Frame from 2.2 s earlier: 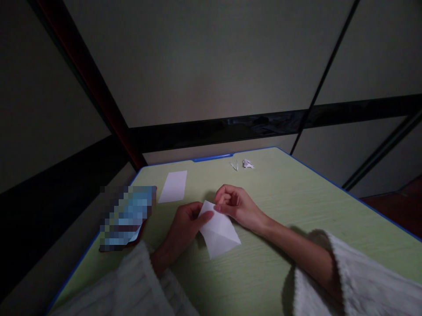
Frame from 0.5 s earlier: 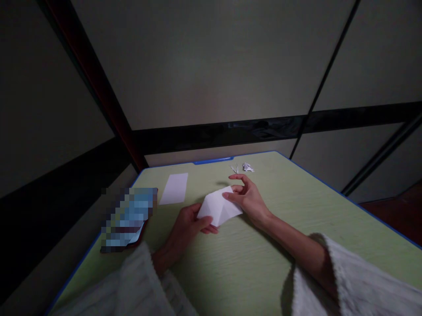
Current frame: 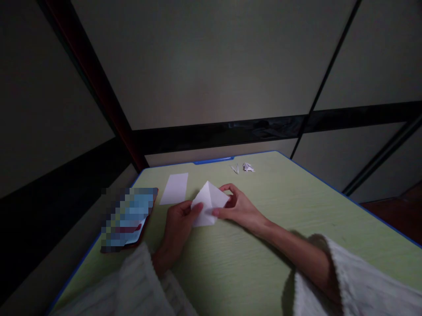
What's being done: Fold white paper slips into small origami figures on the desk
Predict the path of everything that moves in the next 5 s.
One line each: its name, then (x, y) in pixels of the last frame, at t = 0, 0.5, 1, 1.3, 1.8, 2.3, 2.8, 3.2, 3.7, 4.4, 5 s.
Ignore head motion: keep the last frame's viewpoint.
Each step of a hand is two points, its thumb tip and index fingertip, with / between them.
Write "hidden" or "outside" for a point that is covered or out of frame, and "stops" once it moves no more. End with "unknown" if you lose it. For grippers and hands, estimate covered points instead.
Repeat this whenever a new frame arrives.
creased white origami paper: (209, 204) (210, 203) (212, 201) (212, 201) (217, 204) (215, 204) (214, 206) (218, 214) (217, 215) (217, 216) (212, 209)
left hand: (205, 205)/(203, 214) (204, 203)/(204, 206) (204, 203)/(205, 196) (203, 202)/(206, 199) (208, 207)/(208, 200) (203, 206)/(205, 201) (199, 204)/(203, 200) (209, 210)/(214, 213) (209, 213)/(208, 205) (214, 214)/(211, 210) (205, 206)/(205, 207)
right hand: (213, 213)/(220, 194) (207, 222)/(214, 212) (210, 217)/(214, 210) (210, 218)/(213, 207) (217, 199)/(216, 203) (216, 203)/(215, 202) (216, 202)/(213, 205) (217, 206)/(217, 201) (214, 213)/(214, 205) (212, 210)/(216, 209) (222, 200)/(213, 189)

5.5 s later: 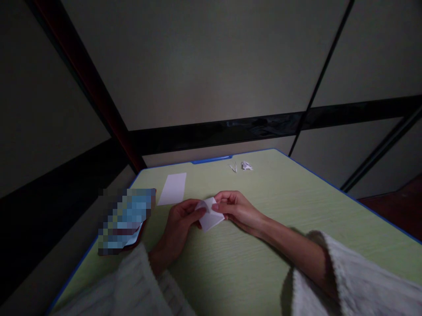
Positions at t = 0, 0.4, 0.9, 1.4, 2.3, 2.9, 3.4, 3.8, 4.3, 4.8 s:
creased white origami paper: (210, 214) (214, 216) (211, 214) (208, 208) (210, 221) (210, 219) (209, 220) (209, 220) (209, 220) (210, 225)
left hand: (206, 210)/(206, 205) (210, 218)/(214, 209) (210, 210)/(210, 211) (206, 207)/(210, 208) (214, 216)/(215, 223) (213, 215)/(215, 219) (212, 217)/(212, 222) (212, 216)/(212, 222) (212, 216)/(211, 221) (214, 219)/(210, 225)
right hand: (211, 207)/(213, 206) (213, 201)/(213, 212) (210, 205)/(213, 212) (212, 211)/(210, 206) (219, 218)/(216, 220) (210, 208)/(214, 214) (208, 209)/(215, 213) (207, 206)/(215, 212) (207, 207)/(216, 200) (210, 213)/(222, 219)

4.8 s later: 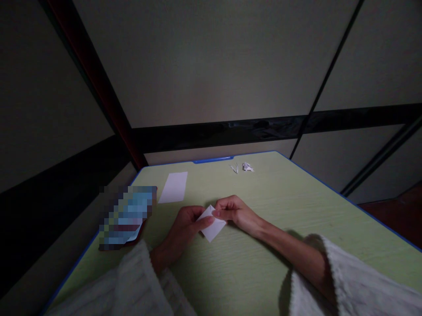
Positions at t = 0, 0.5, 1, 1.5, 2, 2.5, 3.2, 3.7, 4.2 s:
creased white origami paper: (211, 224) (216, 235) (205, 208) (206, 197) (203, 205) (207, 205) (208, 211) (203, 207) (204, 208)
left hand: (215, 219)/(211, 224) (220, 229)/(214, 233) (206, 206)/(206, 209) (207, 204)/(208, 212) (214, 213)/(211, 221) (209, 207)/(212, 211) (213, 210)/(215, 212) (210, 207)/(213, 208) (212, 209)/(213, 213)
right hand: (211, 212)/(223, 219) (213, 215)/(223, 228) (211, 209)/(219, 209) (212, 209)/(222, 197) (211, 210)/(218, 201) (212, 208)/(213, 203) (219, 213)/(212, 218) (212, 210)/(215, 214) (213, 211)/(219, 215)

